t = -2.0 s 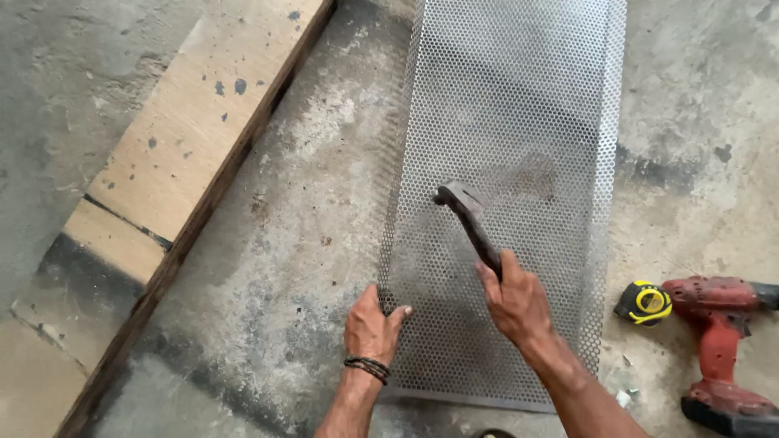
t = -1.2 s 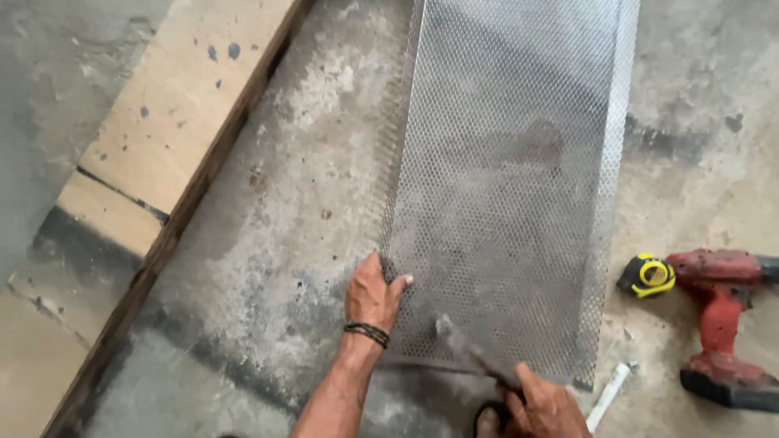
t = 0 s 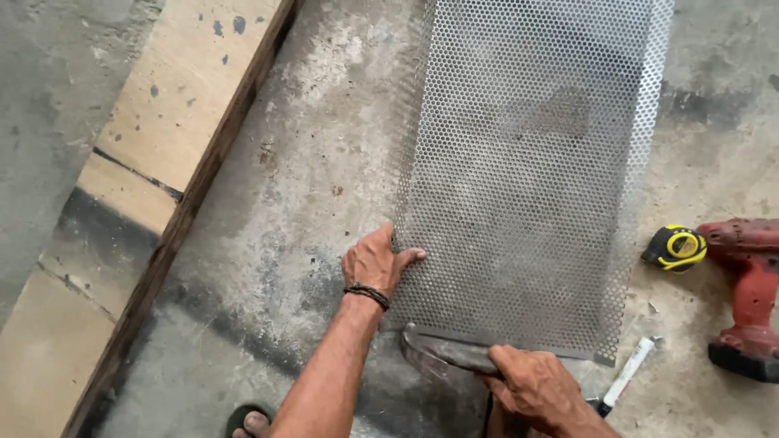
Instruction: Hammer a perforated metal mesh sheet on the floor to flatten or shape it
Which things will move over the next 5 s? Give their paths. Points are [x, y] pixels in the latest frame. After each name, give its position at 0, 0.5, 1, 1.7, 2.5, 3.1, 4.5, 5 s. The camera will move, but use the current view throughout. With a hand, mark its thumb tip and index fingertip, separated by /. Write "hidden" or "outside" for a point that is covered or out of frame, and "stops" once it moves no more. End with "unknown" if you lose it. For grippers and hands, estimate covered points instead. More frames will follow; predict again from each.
perforated metal mesh sheet: [532, 109] [528, 119] [527, 125] [532, 119] [538, 110] [536, 113] [547, 110] [548, 113]
claw hammer: [456, 354] [488, 368] [519, 400] [555, 402] [589, 396] [560, 388] [544, 382] [496, 372]
left hand: [422, 254]/[386, 251] [423, 254]/[386, 253] [427, 253]/[389, 249] [431, 248]/[391, 244] [428, 243]/[387, 245] [424, 241]/[387, 243] [426, 236]/[400, 244] [424, 239]/[401, 247]
right hand: [490, 382]/[502, 366] [523, 396]/[532, 381] [554, 432]/[551, 408] [571, 437]/[572, 417] outside/[596, 432] [567, 430]/[576, 417] [570, 425]/[571, 409] [528, 403]/[533, 383]

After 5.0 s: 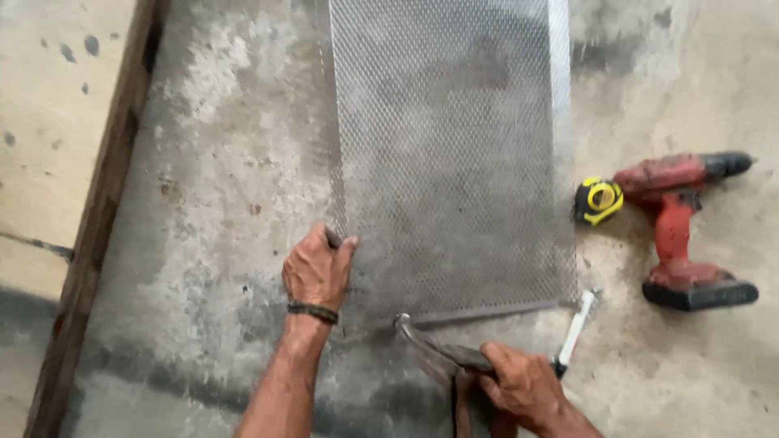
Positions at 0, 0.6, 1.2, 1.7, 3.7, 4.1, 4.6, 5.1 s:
perforated metal mesh sheet: [449, 88] [450, 85] [451, 87] [441, 95] [262, 72] [284, 79] [297, 83] [436, 92]
claw hammer: [453, 354] [515, 329] [500, 269] [515, 242] [466, 318] [461, 394] [493, 349] [523, 304]
left hand: [352, 240]/[330, 253] [349, 242]/[331, 249] [351, 246]/[332, 252] [338, 247]/[324, 258] outside/[13, 120] [32, 116]/outside [76, 155]/[53, 165] [341, 260]/[333, 251]
right hand: [487, 378]/[488, 358] [527, 367]/[535, 360] [509, 303]/[531, 306] [515, 281]/[524, 274] [505, 340]/[498, 318] [517, 382]/[498, 374] [466, 398]/[445, 396] [526, 352]/[532, 331]

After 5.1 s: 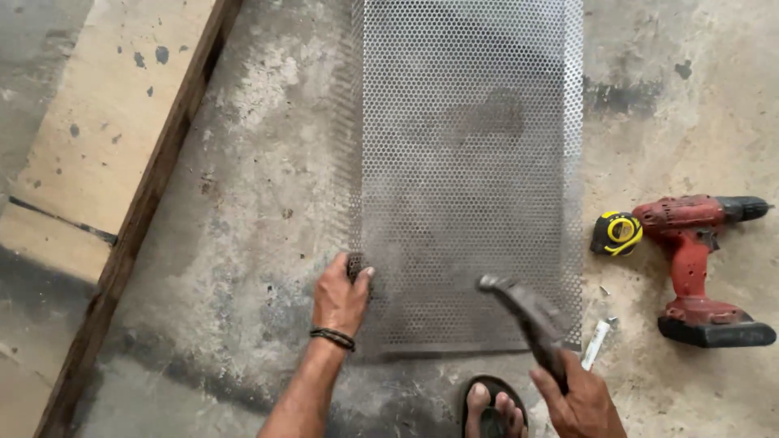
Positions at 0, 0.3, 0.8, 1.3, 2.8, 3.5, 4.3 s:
claw hammer: [538, 331] [515, 305] [520, 244] [520, 245] [437, 178] [468, 302] [539, 253]
left hand: [364, 271]/[356, 262] [367, 273]/[355, 277] [370, 276]/[356, 275] [369, 274]/[354, 276] [370, 279]/[356, 281] [362, 278]/[350, 285] [356, 273]/[349, 277]
right hand: [539, 379]/[545, 359] [516, 336]/[529, 330] [514, 271]/[523, 278] [513, 277]/[525, 277] [438, 216]/[462, 220] [486, 339]/[496, 331] [536, 287]/[546, 287]

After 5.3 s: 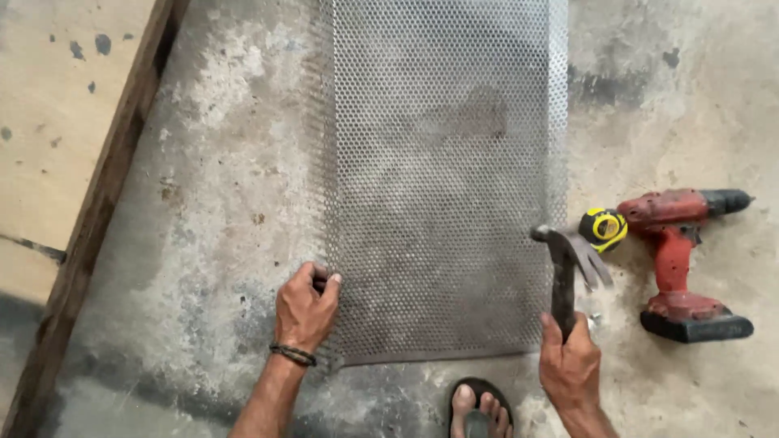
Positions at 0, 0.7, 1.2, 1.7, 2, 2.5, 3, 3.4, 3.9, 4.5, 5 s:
perforated metal mesh sheet: [444, 128] [443, 121] [438, 129] [439, 121] [412, 109] [363, 108] [341, 133] [339, 169] [408, 195] [414, 196] [409, 171]
claw hammer: [564, 282] [544, 336] [536, 248] [516, 152] [507, 157] [503, 204] [503, 230] [469, 259] [495, 294] [397, 249] [391, 276]
left hand: [332, 278]/[324, 284] [331, 281]/[325, 283] [328, 285]/[322, 291] [328, 287]/[321, 291] [285, 262]/[278, 262] [247, 263]/[215, 262] [208, 298]/[191, 268] [190, 357]/[191, 329] [247, 274]/[226, 273] [255, 258]/[241, 265] [405, 317]/[397, 311]
right hand: [544, 319]/[554, 320] [528, 371]/[538, 364] [527, 283]/[537, 286] [512, 183]/[523, 197] [504, 191]/[510, 208] [515, 254]/[514, 258] [483, 275]/[485, 266] [444, 312]/[449, 298] [488, 349]/[495, 337] [408, 299]/[417, 291] [420, 340]/[413, 301]

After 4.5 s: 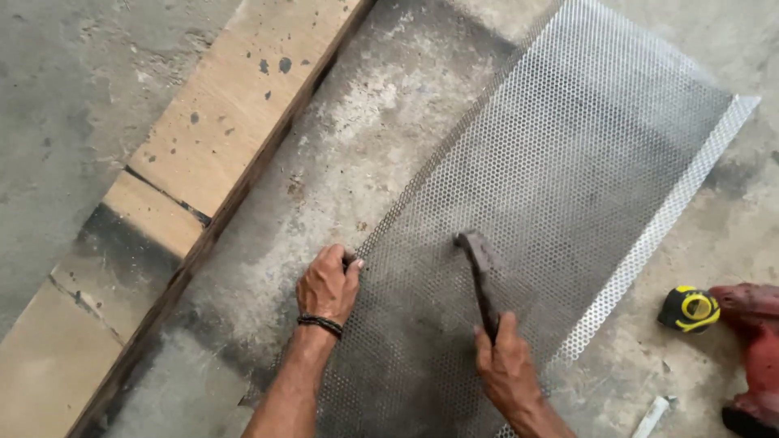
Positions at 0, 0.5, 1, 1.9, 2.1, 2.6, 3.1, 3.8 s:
perforated metal mesh sheet: [505, 237] [510, 213] [505, 224] [524, 221] [505, 222] [505, 152] [583, 150] [592, 152]
claw hammer: [482, 282] [473, 306] [514, 372] [606, 351] [632, 367] [733, 392] [690, 417] outside
red cordless drill: [755, 347] [755, 347] [755, 347] [755, 347] [755, 347] outside outside outside
yellow and black tape measure: [690, 309] [690, 309] [690, 309] [690, 309] [690, 309] [731, 326] [775, 341] [775, 341]
white marker pen: [651, 419] [651, 419] [651, 419] [651, 419] [651, 419] [651, 419] outside outside
left hand: [356, 260]/[343, 264] [484, 348]/[472, 341] [487, 391]/[474, 368] [428, 258]/[398, 236] [367, 214]/[361, 212] [435, 59]/[422, 66] [508, 101]/[501, 98] [517, 83]/[515, 85]
right hand: [485, 332]/[495, 326] [494, 374]/[489, 335] [579, 351]/[587, 338] [579, 387]/[567, 363] [596, 406]/[599, 393] [713, 414]/[722, 421] outside outside

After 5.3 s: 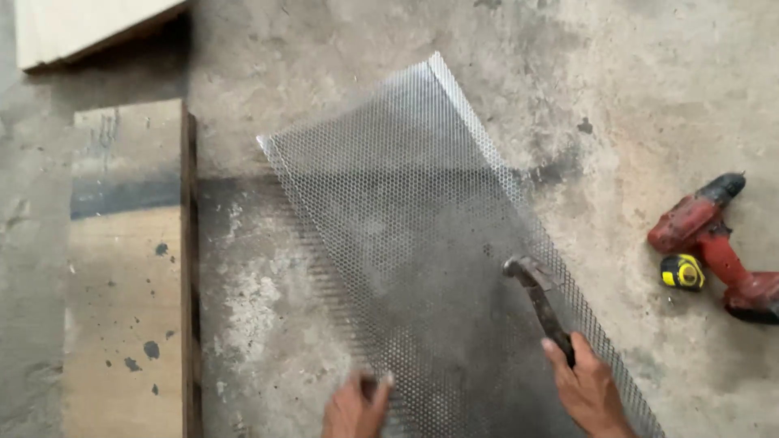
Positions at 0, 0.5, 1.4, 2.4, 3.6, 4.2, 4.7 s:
perforated metal mesh sheet: [450, 280] [451, 276] [438, 270] [435, 271] stops
claw hammer: [544, 310] [561, 296] [560, 356] [531, 354] [549, 267] [518, 215] [499, 193]
left hand: [391, 384]/[378, 386] [375, 382]/[361, 384] [372, 372]/[359, 377] [374, 362]/[362, 369] [373, 365]/[363, 373] [373, 371]/[358, 377] [376, 375]/[360, 371]
right hand: [552, 348]/[559, 350] [556, 333]/[559, 340] [566, 387]/[575, 383] [539, 391]/[549, 383] [546, 295]/[549, 304] [517, 244]/[524, 257] [503, 218]/[512, 231]

